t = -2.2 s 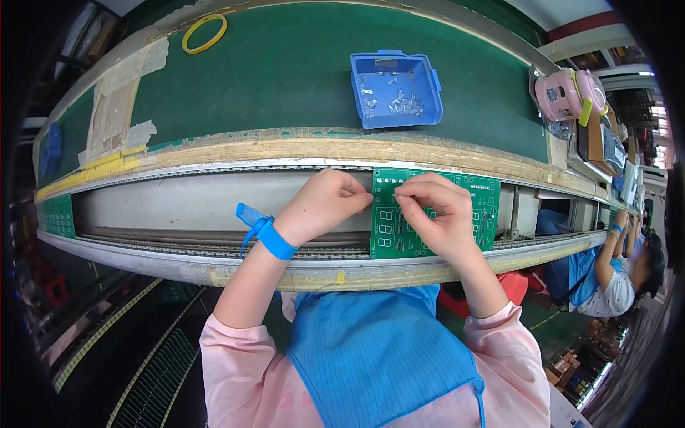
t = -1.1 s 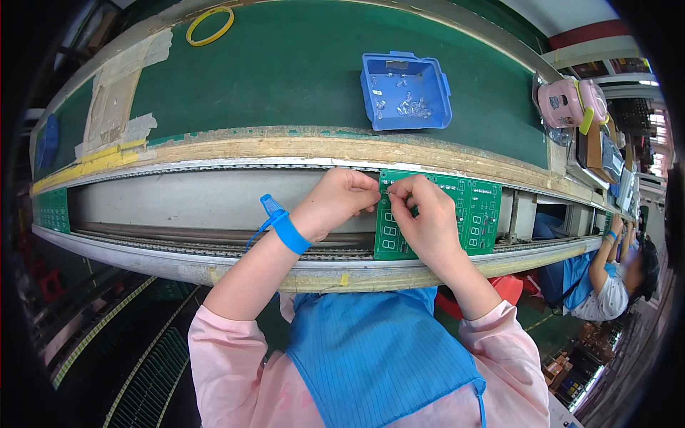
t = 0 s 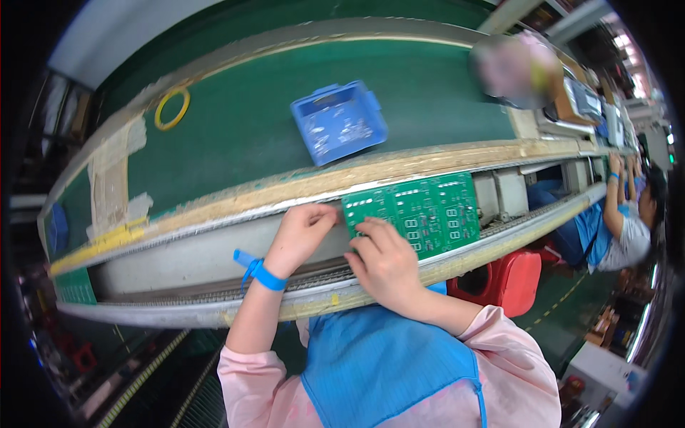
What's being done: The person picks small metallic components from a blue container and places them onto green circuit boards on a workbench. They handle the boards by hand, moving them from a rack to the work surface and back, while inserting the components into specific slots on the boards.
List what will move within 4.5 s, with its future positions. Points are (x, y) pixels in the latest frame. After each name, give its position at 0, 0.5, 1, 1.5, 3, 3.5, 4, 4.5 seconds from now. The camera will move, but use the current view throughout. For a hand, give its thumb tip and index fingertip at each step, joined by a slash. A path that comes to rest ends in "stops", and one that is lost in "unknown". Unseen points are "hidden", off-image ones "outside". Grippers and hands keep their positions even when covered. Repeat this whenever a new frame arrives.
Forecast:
green circuit board: (412, 217) (517, 192) (564, 180) stops
green circuit board: hidden hidden hidden hidden (207, 334) (208, 331) (214, 337) (239, 325)
left hand: (334, 217)/(337, 212) (325, 222)/(322, 216) (279, 264)/(271, 254) (294, 293)/(279, 276) (215, 333)/(218, 325) (219, 334)/(224, 327) (225, 344)/(225, 338) (256, 335)/(248, 331)
right hand: (355, 254)/(358, 243) (468, 217)/(468, 211) (536, 193)/(535, 185) (402, 258)/(400, 240) (396, 242)/(400, 232) (402, 242)/(403, 229) outside outside

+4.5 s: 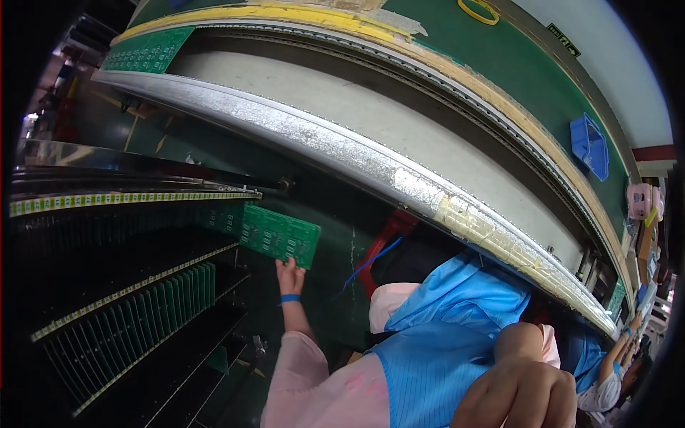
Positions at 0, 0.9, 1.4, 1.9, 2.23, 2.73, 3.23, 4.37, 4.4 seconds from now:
green circuit board: (279, 235) (487, 175) (491, 185) (524, 200) (560, 228) (576, 241) (562, 231) (335, 86) (335, 86)
green circuit board: hidden hidden hidden (440, 152) (461, 167) (472, 171) (464, 166) (208, 52) (208, 52)
left hand: (290, 257)/(282, 247) (420, 144)/(449, 134) (444, 166)/(455, 142) (433, 164)/(435, 138) (421, 158)/(416, 129) (423, 158)/(419, 143) (415, 157)/(413, 140) (239, 227)/(248, 221) (239, 226)/(248, 220)

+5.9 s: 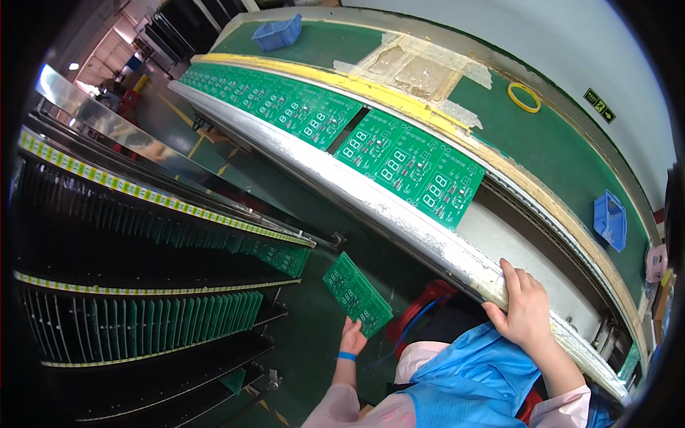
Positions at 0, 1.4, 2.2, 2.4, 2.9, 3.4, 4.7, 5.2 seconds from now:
green circuit board: (409, 166) (409, 166) (416, 162) (394, 160) (388, 155) (409, 173) stops
green circuit board: (356, 293) (591, 328) (590, 311) (582, 302) stops
green circuit board: hidden (532, 249) (525, 256) (504, 240) (495, 232) (509, 242) stops
left hand: (359, 319)/(356, 306) (501, 218)/(506, 209) (490, 202)/(481, 168) (438, 174)/(407, 152) (426, 189)/(409, 159) (597, 210)/(595, 205) (589, 214)/(584, 209) (586, 214)/(584, 209)
right hand: (486, 309)/(506, 261) (607, 319)/(606, 312) (604, 314)/(600, 307) (597, 306)/(591, 305) (592, 295)/(585, 298) (606, 220)/(605, 214) (595, 219)/(593, 222) (590, 219)/(589, 219)

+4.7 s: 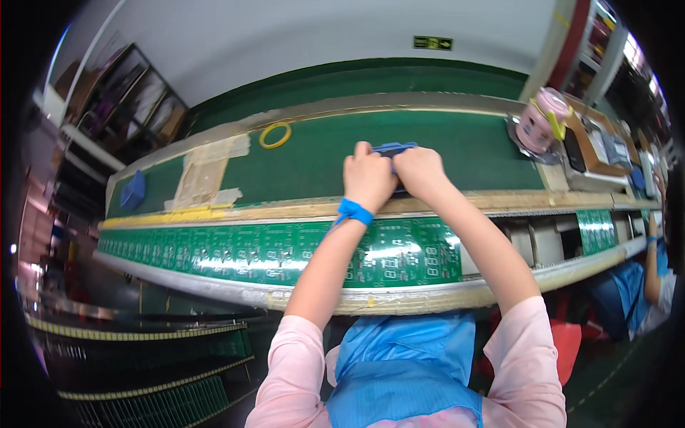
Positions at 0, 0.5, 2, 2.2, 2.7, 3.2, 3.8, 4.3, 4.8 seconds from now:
left hand: (389, 173)/(383, 172) (387, 175)/(381, 173) (419, 222)/(424, 214) (423, 233)/(427, 226) (419, 231)/(424, 224) (413, 232)/(419, 223) (415, 234)/(421, 220) (419, 236)/(423, 226) (421, 236)/(430, 224)
right hand: (402, 170)/(404, 173) (397, 174)/(398, 174) (447, 213)/(438, 214) (451, 215)/(444, 219) (453, 222)/(445, 217) (445, 231)/(438, 226) (446, 226)/(442, 222) stops

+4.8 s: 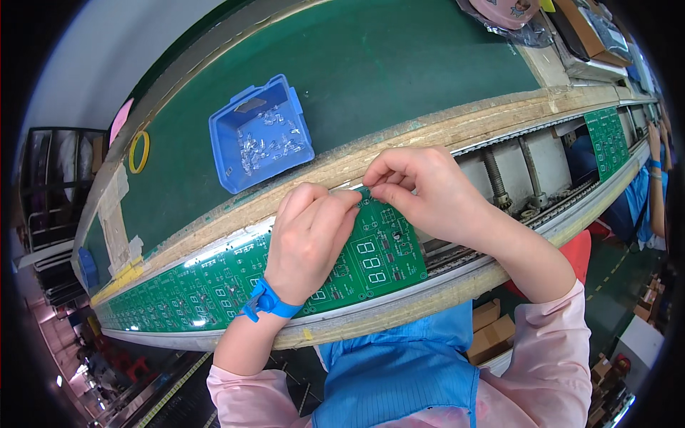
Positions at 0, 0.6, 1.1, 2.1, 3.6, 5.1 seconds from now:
left hand: (349, 215)/(354, 198) (359, 219)/(360, 197) (261, 162)/(260, 153) (282, 169)/(271, 164) (256, 166)/(256, 157) (261, 161)/(258, 160)
right hand: (381, 188)/(372, 183) (382, 188)/(373, 183) (379, 196)/(375, 188) (386, 187)/(380, 179) (318, 193)/(304, 186) (366, 197)/(349, 185)

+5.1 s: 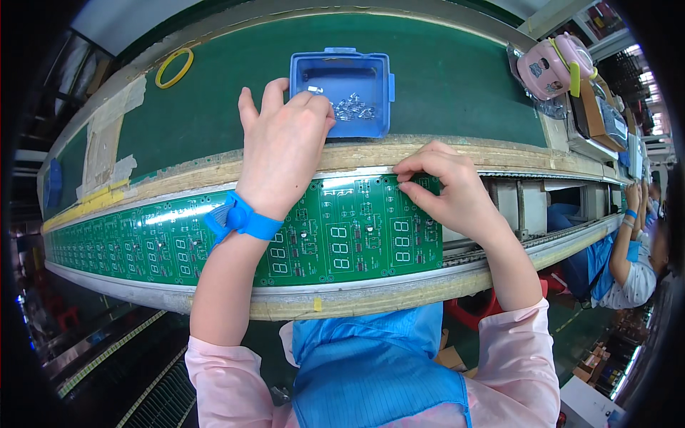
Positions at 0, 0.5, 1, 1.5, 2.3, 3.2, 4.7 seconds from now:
blue plastic component bin: (341, 94) (342, 103) (340, 100) (338, 87) (334, 78) (341, 85) (341, 85)
left hand: (324, 120)/(318, 119) (331, 124)/(325, 115) (339, 120)/(328, 115) (327, 120)/(323, 116) (316, 99)/(315, 97) (371, 146)/(384, 156) (371, 171)/(373, 147)
right hand: (409, 185)/(400, 169) (409, 187)/(399, 169) (408, 192)/(398, 171) (354, 128)/(353, 126) (343, 106)/(340, 108) (412, 205)/(400, 196) (407, 202)/(392, 173)

